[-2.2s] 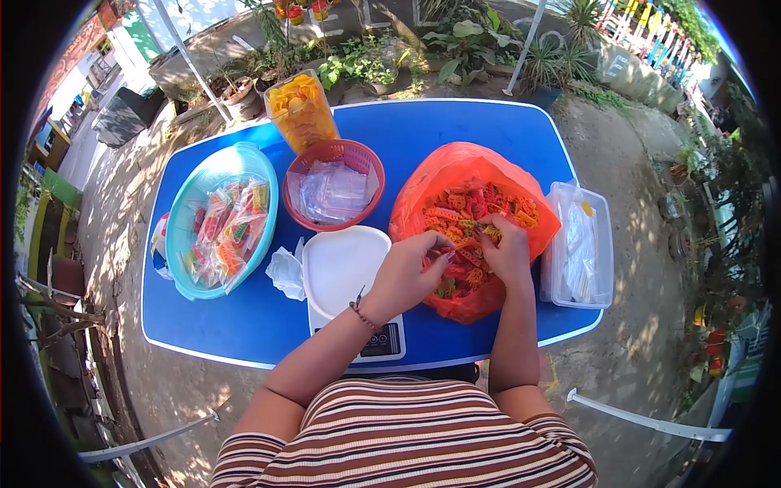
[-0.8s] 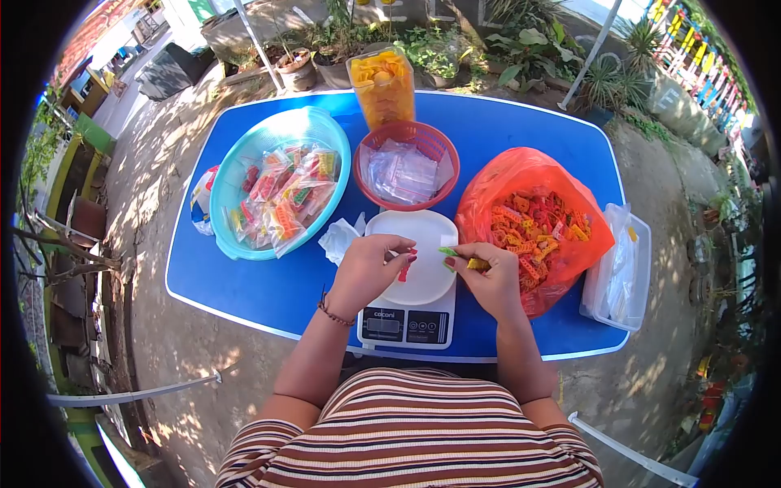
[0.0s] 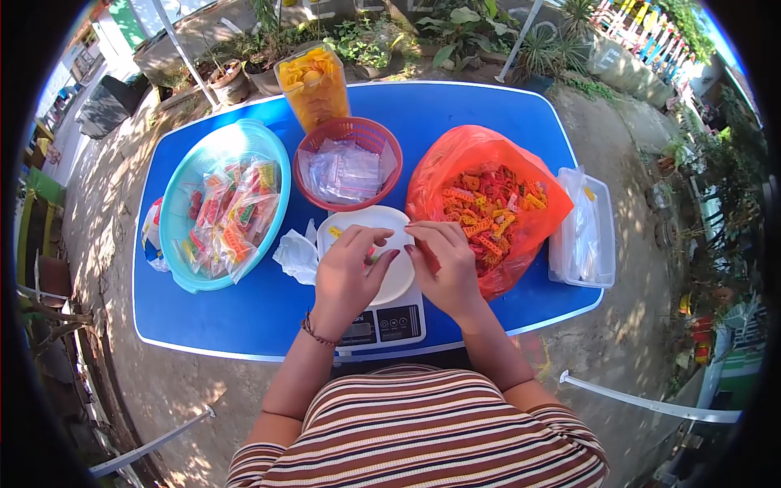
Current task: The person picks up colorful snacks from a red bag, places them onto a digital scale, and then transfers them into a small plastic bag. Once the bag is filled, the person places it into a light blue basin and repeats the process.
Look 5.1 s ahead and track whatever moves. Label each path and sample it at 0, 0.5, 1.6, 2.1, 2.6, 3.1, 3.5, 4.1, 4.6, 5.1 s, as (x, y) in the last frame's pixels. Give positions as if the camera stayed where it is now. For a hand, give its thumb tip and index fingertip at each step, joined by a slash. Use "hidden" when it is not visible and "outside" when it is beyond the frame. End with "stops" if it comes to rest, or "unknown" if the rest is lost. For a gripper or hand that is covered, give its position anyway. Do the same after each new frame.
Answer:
small clear zip bag: hidden hidden hidden hidden (341, 174) (343, 234) (366, 303) (353, 319) stops
orange lattice snack stick: hidden hidden (383, 254) (362, 262) (362, 262) (362, 262) (362, 262) (362, 262) (365, 261) (325, 280)
left hand: (395, 259)/(390, 235) (462, 255)/(470, 244) (343, 265)/(346, 254) (330, 251)/(329, 239) (333, 234)/(331, 219) (332, 248)/(331, 227) (369, 300)/(376, 279) (357, 296)/(362, 292) (358, 301)/(358, 296) (358, 303)/(349, 297)
right hand: (416, 250)/(410, 230) (502, 257)/(503, 247) (391, 267)/(391, 256) (357, 218)/(354, 214) (347, 178)/(338, 165) (360, 239)/(349, 228) (377, 285)/(370, 279) (393, 258)/(389, 243) (376, 253)/(381, 241) (357, 272)/(359, 259)

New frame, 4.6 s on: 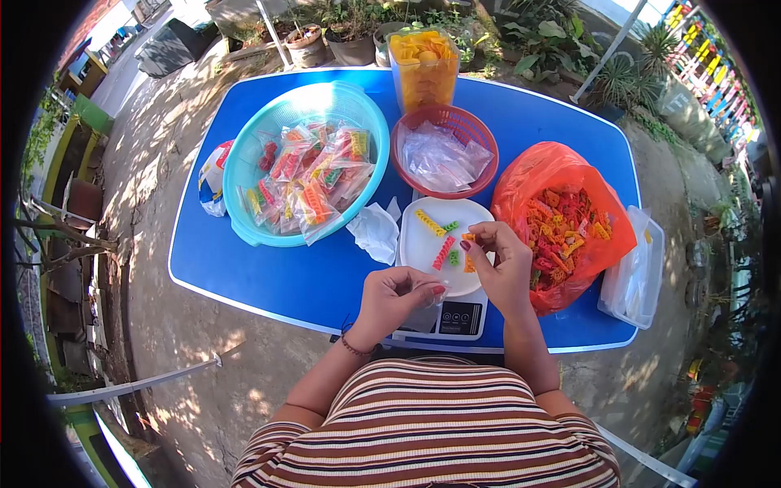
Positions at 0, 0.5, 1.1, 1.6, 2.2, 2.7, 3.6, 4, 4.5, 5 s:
small clear zip bag: (425, 307) (422, 304) (420, 293) (425, 294) (441, 280) (437, 284) (428, 279) (414, 283) (419, 292) (424, 291)
red lattice snack stick: (443, 253) (443, 253) (443, 253) (443, 253) (443, 253) (443, 253) (443, 253) (443, 253) (444, 256) (435, 271)
orange lattice snack stick: (469, 253) (440, 264) (442, 257) (443, 260) (457, 265) (440, 289) (421, 295) (413, 298) (416, 304) (422, 302)
left hand: (438, 289)/(436, 284) (437, 292)/(428, 283) (436, 282)/(429, 272) (440, 287)/(434, 274) (428, 273)/(438, 261) (429, 272)/(435, 260) (430, 276)/(441, 274) (416, 267)/(423, 259) (418, 272)/(422, 269) (428, 278)/(431, 264)
right hand: (465, 246)/(472, 236) (451, 261)/(457, 249) (451, 251)/(458, 241) (456, 257)/(463, 246) (467, 258)/(473, 249) (448, 278)/(451, 268) (442, 288)/(436, 281) (466, 251)/(459, 233) (447, 253)/(458, 243) (446, 270)/(452, 264)

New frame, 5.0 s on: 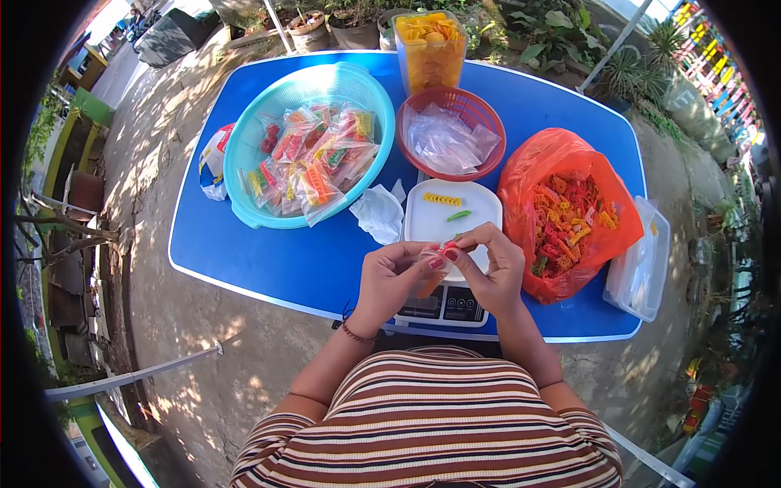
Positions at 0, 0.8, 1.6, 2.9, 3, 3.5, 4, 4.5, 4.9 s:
red lattice snack stick: (442, 254) (412, 277) hidden (421, 282) (422, 284) hidden hidden hidden hidden
yellow lattice snack stick: (443, 199) (451, 198) hidden (410, 281) (411, 283) hidden hidden hidden hidden
green lattice snack piece: (458, 216) (458, 216) hidden (466, 238) (462, 240) (439, 251) (432, 266) (433, 258) (428, 260)
orange lattice snack stick: (428, 284) (423, 278) (431, 283) (432, 282) (433, 284) (434, 282) (435, 280) (436, 277) (438, 271)
left hand: (434, 261)/(436, 247) (409, 244)/(422, 242) (433, 262)/(434, 247) (414, 250)/(422, 242) (417, 253)/(426, 245) (437, 272)/(435, 253) (439, 276)/(435, 249) (416, 262)/(433, 237) (415, 261)/(432, 236)
right hand: (453, 253)/(459, 246) (459, 211)/(463, 199) (442, 253)/(442, 248) (468, 239)/(460, 226) (468, 237)/(459, 224) (456, 250)/(447, 244) (451, 260)/(445, 255) (450, 259)/(444, 245) (448, 265)/(437, 255)

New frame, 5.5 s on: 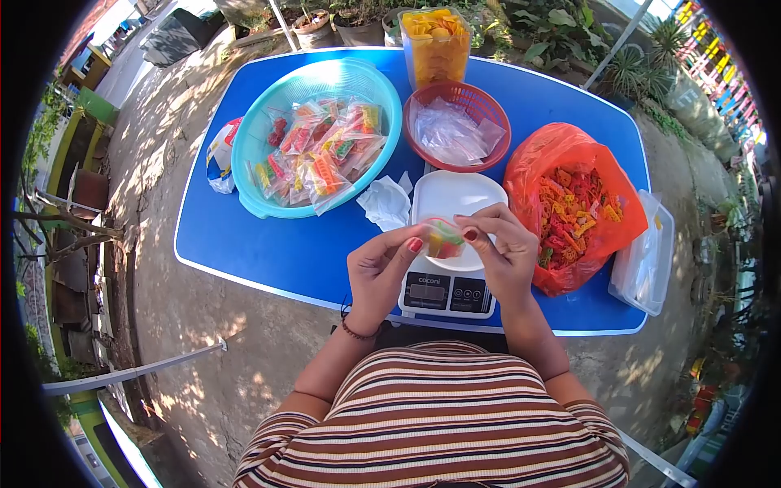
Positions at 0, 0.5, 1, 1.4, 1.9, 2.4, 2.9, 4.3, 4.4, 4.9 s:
small clear zip bag: (443, 239) (437, 258) (444, 258) (444, 253) (429, 254) (314, 187) (307, 170) hidden hidden hidden
left hand: (415, 242)/(421, 224) (421, 251)/(423, 245) (429, 252)/(430, 246) (439, 251)/(439, 247) (412, 254)/(413, 249) (317, 206)/(311, 188) (303, 190)/(297, 164) (556, 267)/(570, 251) (558, 263)/(572, 250) (554, 250)/(569, 229)
right hand: (455, 241)/(452, 224) (455, 260)/(456, 252) (462, 252)/(465, 250) (456, 254)/(460, 251) (438, 250)/(441, 250) (337, 205)/(318, 188) (325, 183)/(316, 159) (575, 282)/(576, 267) (593, 259)/(592, 242) (600, 258)/(605, 241)

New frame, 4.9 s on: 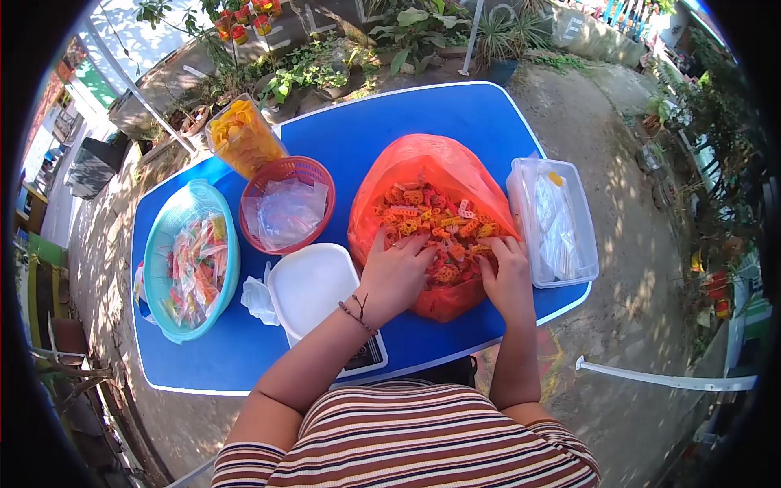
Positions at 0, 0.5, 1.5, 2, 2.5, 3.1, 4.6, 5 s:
red plastic bag of snacks: (433, 227) (430, 226) (430, 227) (429, 226) (428, 226) (428, 226) (444, 194) (435, 216)
yellow lattice snack stick: hidden hidden hidden (437, 255) (374, 261) (306, 299) (303, 292) (303, 292)
orange lattice snack stick: hidden hidden hidden hidden (448, 237) hidden (311, 287) (311, 287)
red lattice snack stick: hidden hidden hidden hidden (423, 247) (313, 289) (319, 290) (319, 290)
left hand: (425, 276)/(433, 248) (417, 266)/(420, 258) (415, 253)/(417, 239) (421, 258)/(432, 248) (368, 258)/(366, 240) (299, 295)/(291, 273) (410, 226)/(421, 200) (406, 277)/(408, 268)
right hand: (485, 259)/(483, 239) (452, 258)/(446, 230) (479, 236)/(479, 213) (451, 259)/(464, 248) (428, 257)/(430, 247) (325, 298)/(317, 282) (496, 233)/(492, 207) (454, 282)/(450, 264)

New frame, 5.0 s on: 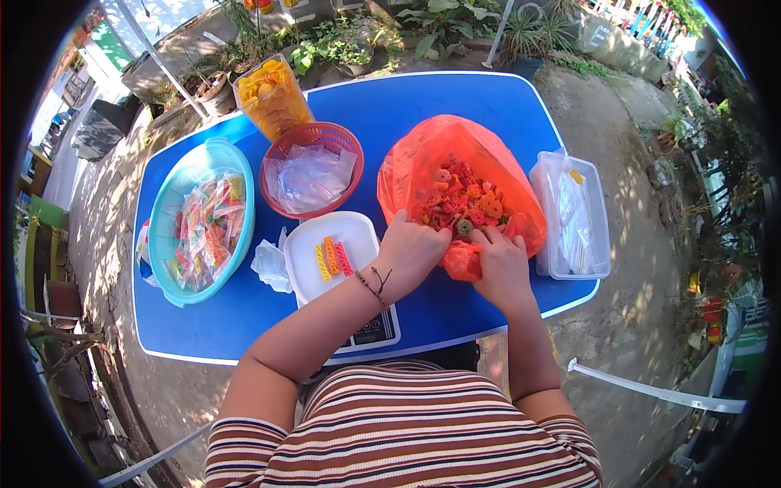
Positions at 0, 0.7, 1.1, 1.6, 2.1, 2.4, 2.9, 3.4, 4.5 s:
white lattice snack stick: hidden hidden hidden hidden hidden hidden (466, 213) (398, 225) (332, 262)
left hand: (428, 254)/(431, 245) (451, 304)/(444, 255) (433, 278)/(440, 258) (444, 278)/(444, 256) (441, 281)/(445, 253) (437, 280)/(444, 251) (436, 253)/(436, 231) (374, 258)/(372, 236) (290, 261)/(274, 237)
right hand: (475, 264)/(473, 245) (460, 303)/(464, 270) (475, 255)/(471, 233) (500, 238)/(518, 209) (489, 243)/(494, 211) (500, 234)/(507, 222) (462, 233)/(471, 225) (414, 245)/(417, 236) (313, 205)/(304, 193)

